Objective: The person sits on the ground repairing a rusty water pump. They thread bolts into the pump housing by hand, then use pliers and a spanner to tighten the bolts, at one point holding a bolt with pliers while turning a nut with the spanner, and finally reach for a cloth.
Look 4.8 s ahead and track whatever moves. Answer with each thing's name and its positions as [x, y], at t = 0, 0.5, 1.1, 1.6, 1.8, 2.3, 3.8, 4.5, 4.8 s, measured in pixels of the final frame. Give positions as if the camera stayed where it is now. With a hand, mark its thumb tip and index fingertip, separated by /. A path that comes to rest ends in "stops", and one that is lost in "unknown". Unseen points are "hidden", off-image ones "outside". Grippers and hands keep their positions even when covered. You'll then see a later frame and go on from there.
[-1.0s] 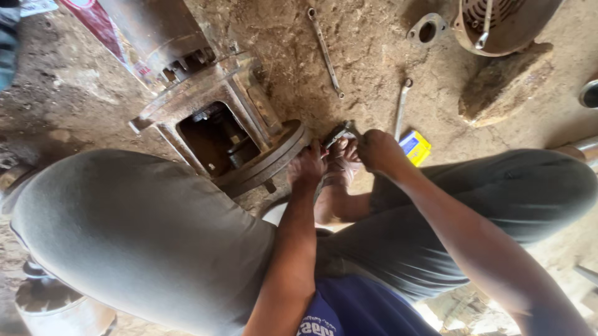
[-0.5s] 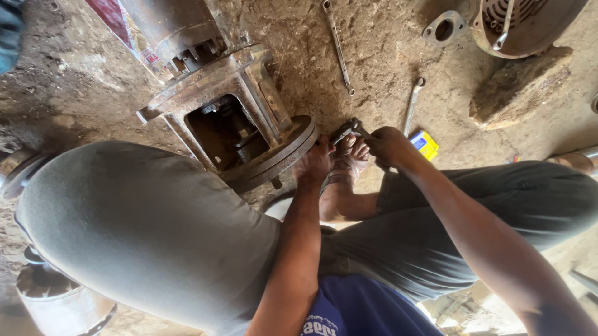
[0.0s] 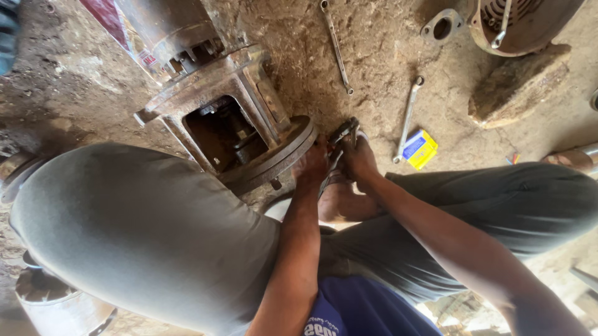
left hand: [344, 143]/[322, 134] [337, 142]/[323, 135] [335, 143]/[324, 127] [336, 139]/[324, 136] [338, 139]/[324, 138] [334, 138]/[323, 137] [315, 135]/[307, 126] [330, 152]/[324, 139] [321, 156]/[316, 145]
right hand: [344, 131]/[347, 134] [344, 115]/[355, 121] [350, 102]/[347, 121] [368, 118]/[361, 122] [364, 122]/[346, 121] [353, 118]/[343, 120] [276, 124]/[283, 113] [394, 55]/[400, 38] [420, 67]/[421, 51]

